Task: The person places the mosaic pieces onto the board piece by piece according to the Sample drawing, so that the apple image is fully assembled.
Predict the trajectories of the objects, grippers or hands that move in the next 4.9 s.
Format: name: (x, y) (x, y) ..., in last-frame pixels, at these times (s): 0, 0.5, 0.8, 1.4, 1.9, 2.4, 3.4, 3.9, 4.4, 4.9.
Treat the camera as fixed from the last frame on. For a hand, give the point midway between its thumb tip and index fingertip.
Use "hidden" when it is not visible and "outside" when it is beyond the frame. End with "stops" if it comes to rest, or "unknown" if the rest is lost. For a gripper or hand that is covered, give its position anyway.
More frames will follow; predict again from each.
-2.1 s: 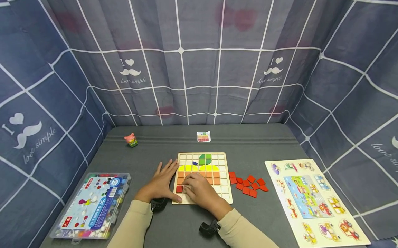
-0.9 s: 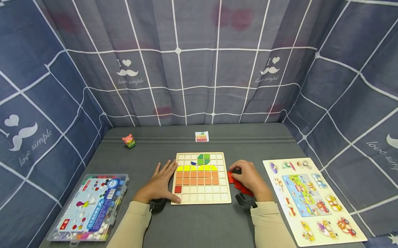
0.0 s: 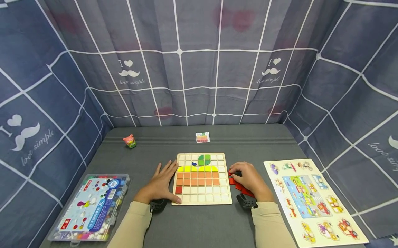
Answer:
red square mosaic tile: (231, 174) (230, 168) (209, 175) (186, 189) stops
red square mosaic tile: (232, 182) (232, 182) (232, 182) (232, 182) (232, 182) (232, 182) (231, 180) (232, 178) (213, 182) (194, 189)
right hand: (229, 175) (227, 171) (207, 177) (184, 194) (194, 187) (228, 181) (231, 181) (230, 180) (210, 185) (190, 193)

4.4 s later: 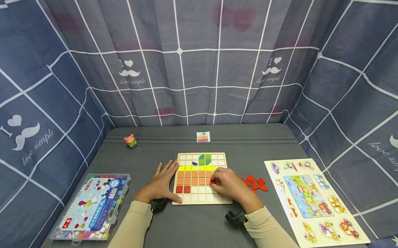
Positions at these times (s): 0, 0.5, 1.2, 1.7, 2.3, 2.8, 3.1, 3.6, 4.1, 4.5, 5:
red square mosaic tile: (213, 182) (195, 188) stops
red square mosaic tile: (239, 186) (239, 186) (239, 186) (239, 186) (239, 186) (239, 185) (241, 185) (238, 182) (207, 186) (201, 189) (202, 189)
right hand: (210, 184) (191, 192) (192, 192) (211, 183) (239, 183) (236, 185) (236, 188) (234, 185) (204, 190) (198, 192) (206, 185)

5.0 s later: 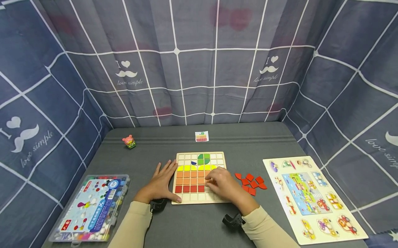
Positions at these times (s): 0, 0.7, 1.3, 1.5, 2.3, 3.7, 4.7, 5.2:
red square mosaic tile: (250, 177) (250, 177) (249, 175) (246, 173) (212, 184) (209, 188) stops
red square mosaic tile: (245, 182) (245, 182) (245, 182) (245, 182) (245, 182) hidden (244, 180) (229, 181)
right hand: (205, 184) (245, 178) (247, 178) (244, 175) (211, 186) (228, 177) (244, 183) (227, 184)

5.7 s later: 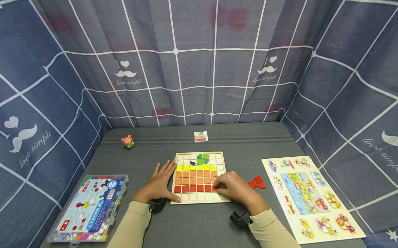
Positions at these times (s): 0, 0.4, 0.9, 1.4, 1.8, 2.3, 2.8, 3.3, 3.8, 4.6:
red quarter-circle mosaic tile: hidden hidden (236, 176) (231, 174) (200, 189) (180, 197) stops
right hand: (215, 191) (220, 183) (235, 179) (230, 178) (198, 192) (177, 201) (175, 201) (178, 198) (211, 182) (242, 189)

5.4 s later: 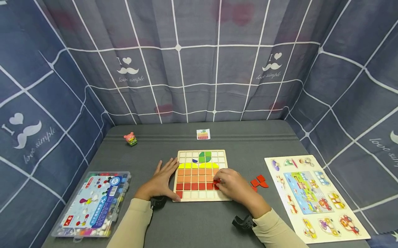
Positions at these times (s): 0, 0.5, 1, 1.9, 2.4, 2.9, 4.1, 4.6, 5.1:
red square mosaic tile: (217, 181) (200, 184) (190, 192) (187, 194) stops
red square mosaic tile: (255, 183) (255, 183) (255, 183) (255, 183) (254, 183) (255, 181) (198, 191) (194, 195) (194, 194)
right hand: (214, 184) (197, 186) (188, 196) (203, 186) (252, 186) (253, 183) (195, 195) (192, 201) (224, 185)

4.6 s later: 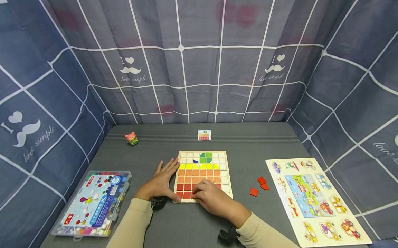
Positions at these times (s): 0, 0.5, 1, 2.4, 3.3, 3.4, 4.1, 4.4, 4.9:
red square mosaic tile: (254, 192) (254, 192) (254, 192) (203, 195) stops
red square mosaic tile: (262, 180) (262, 180) (262, 180) (262, 180) (254, 179) (254, 178) (213, 192) (210, 195) (210, 195)
right hand: (192, 202) (225, 187) (252, 194) (209, 197) (256, 180) (254, 179) (209, 195) (206, 199) (221, 189)

